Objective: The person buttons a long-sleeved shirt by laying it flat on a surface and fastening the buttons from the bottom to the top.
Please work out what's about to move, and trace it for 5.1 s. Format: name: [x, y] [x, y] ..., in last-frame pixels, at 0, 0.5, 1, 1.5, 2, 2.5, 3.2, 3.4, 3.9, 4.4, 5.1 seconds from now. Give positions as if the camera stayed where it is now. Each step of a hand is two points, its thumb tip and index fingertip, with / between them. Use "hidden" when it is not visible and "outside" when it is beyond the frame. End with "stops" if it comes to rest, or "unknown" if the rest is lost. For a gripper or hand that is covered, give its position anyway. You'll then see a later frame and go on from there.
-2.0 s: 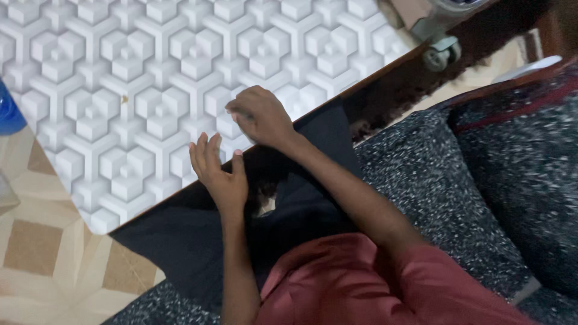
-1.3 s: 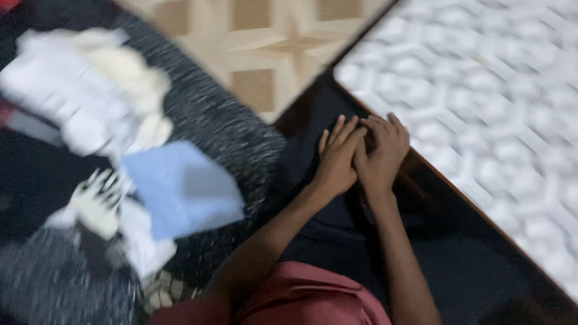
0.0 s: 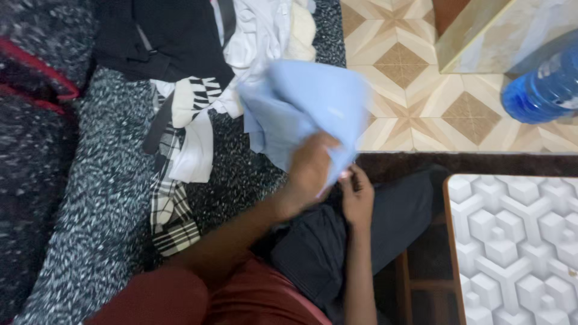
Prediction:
light blue button-up shirt: [305, 117] [409, 202] [402, 195] outside outside outside outside outside outside outside outside
left hand: [343, 168]/[334, 153] [387, 239]/[398, 241] [417, 239]/[425, 228] outside outside outside/[566, 308] [530, 306]/[531, 286] outside/[541, 302] outside/[524, 320] [531, 265]/[545, 275] [513, 283]/[510, 282]
right hand: [343, 177]/[344, 167] [373, 228]/[371, 225] [415, 233]/[420, 223] outside outside outside outside outside outside outside outside

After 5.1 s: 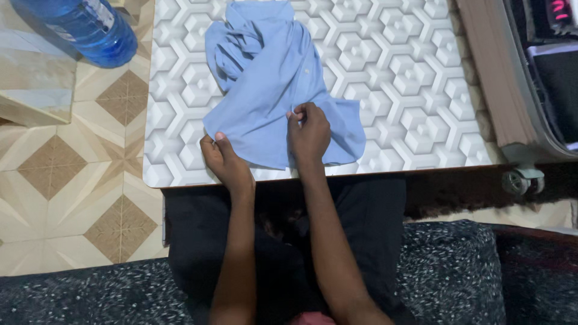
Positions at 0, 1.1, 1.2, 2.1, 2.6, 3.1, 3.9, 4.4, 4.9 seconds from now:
light blue button-up shirt: [275, 90] [276, 89] [276, 89] [274, 93] [275, 93] [275, 93] [277, 93] [264, 93] [253, 96]
left hand: [217, 134]/[222, 130] [294, 122]/[290, 114] [292, 123]/[289, 116] [290, 121]/[288, 115] [289, 122]/[288, 118] [289, 124]/[288, 120] [286, 126]/[286, 122] [252, 129]/[253, 122] [221, 125]/[214, 114]
right hand: [288, 113]/[298, 112] [299, 115]/[302, 114] [298, 116]/[301, 112] [296, 120]/[308, 122] [299, 120]/[311, 119] [299, 120]/[310, 118] [294, 124]/[306, 121] [304, 127]/[304, 114] [300, 129]/[299, 128]

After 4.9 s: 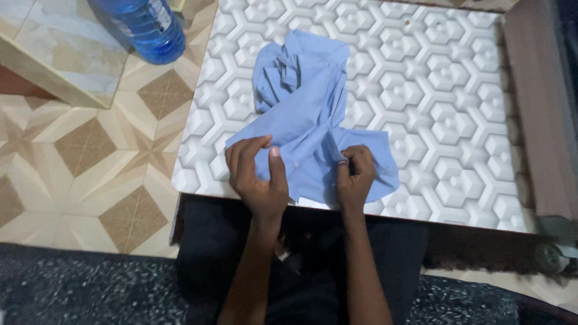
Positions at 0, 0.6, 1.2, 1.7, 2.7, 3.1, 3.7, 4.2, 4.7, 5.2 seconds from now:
left hand: [275, 149]/[271, 138] [327, 139]/[325, 131] [329, 141]/[328, 138] [331, 143]/[330, 137] [284, 141]/[287, 132] [333, 130]/[329, 107] [324, 117]/[322, 108] [325, 118]/[324, 112] stops
right hand: [344, 159]/[343, 158] [359, 156]/[367, 145] [337, 137]/[340, 138] [341, 136]/[344, 138] [353, 145]/[351, 151] [332, 146]/[341, 147] [331, 142]/[345, 130] [330, 115]/[333, 122] [336, 116]/[338, 118] [336, 117]/[338, 121]

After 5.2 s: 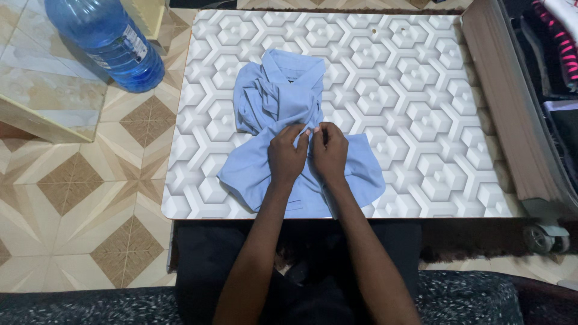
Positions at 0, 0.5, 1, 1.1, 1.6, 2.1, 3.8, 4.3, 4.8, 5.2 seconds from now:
left hand: [307, 131]/[304, 126] [304, 129]/[303, 126] [299, 127]/[299, 123] [286, 125]/[286, 122] [319, 118]/[316, 106] [294, 128]/[291, 125] [299, 126]/[297, 125] [300, 132]/[298, 131] stops
right hand: [317, 127]/[319, 131] [313, 130]/[315, 130] [318, 130]/[319, 133] [326, 130]/[324, 136] [301, 153]/[306, 146] [298, 147]/[314, 156] outside outside outside outside

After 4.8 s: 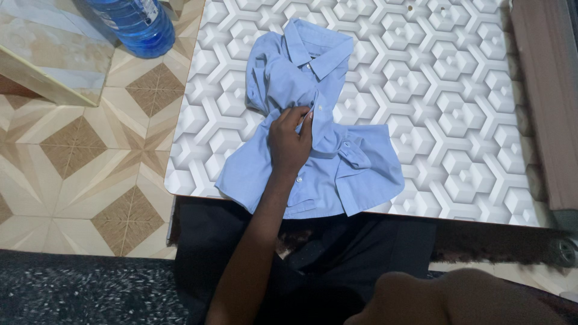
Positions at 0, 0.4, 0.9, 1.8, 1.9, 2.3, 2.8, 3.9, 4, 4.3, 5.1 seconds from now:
light blue button-up shirt: [307, 123] [307, 123] [308, 123] [306, 125] [307, 125] [307, 123] [304, 121] [305, 120] [304, 121] [305, 122] [298, 131]
left hand: [310, 114]/[308, 112] [310, 114]/[309, 111] [311, 114]/[309, 112] [311, 121]/[308, 118] [313, 122]/[309, 118] [313, 121]/[311, 117] [315, 120]/[310, 113] [310, 118]/[310, 113] [311, 119]/[310, 114] [313, 121]/[312, 120] [274, 152]/[276, 146]
right hand: outside outside outside [312, 117]/[322, 115] [318, 115]/[322, 115] [320, 114]/[324, 113] [320, 114]/[319, 119] [320, 119]/[322, 121] [320, 119]/[321, 121] [321, 120]/[322, 120] [352, 129]/[348, 123]

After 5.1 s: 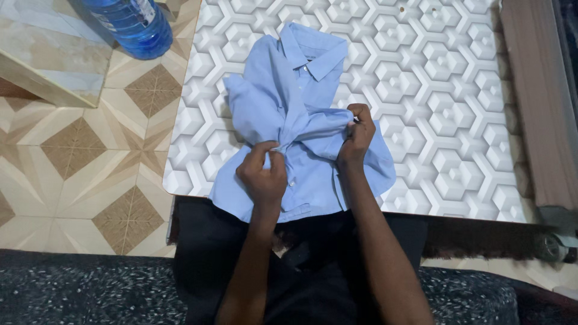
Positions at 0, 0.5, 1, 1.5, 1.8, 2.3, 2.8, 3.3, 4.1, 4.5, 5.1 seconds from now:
left hand: [274, 147]/[276, 141] [309, 94]/[286, 78] [305, 116]/[296, 111] [302, 119]/[299, 114] [307, 123]/[303, 122] [308, 121]/[304, 119] [305, 121]/[305, 121] [295, 119]/[294, 109] [310, 100]/[310, 94] [313, 106]/[315, 99] [315, 107]/[313, 103]
right hand: [351, 125]/[347, 118] [317, 128]/[322, 123] [336, 126]/[336, 117] [307, 112]/[312, 110] [313, 118]/[318, 115] [318, 118]/[317, 119] [317, 119]/[318, 118] [329, 115]/[329, 114] [337, 119]/[337, 121] [321, 117]/[328, 101] [320, 103]/[323, 102]

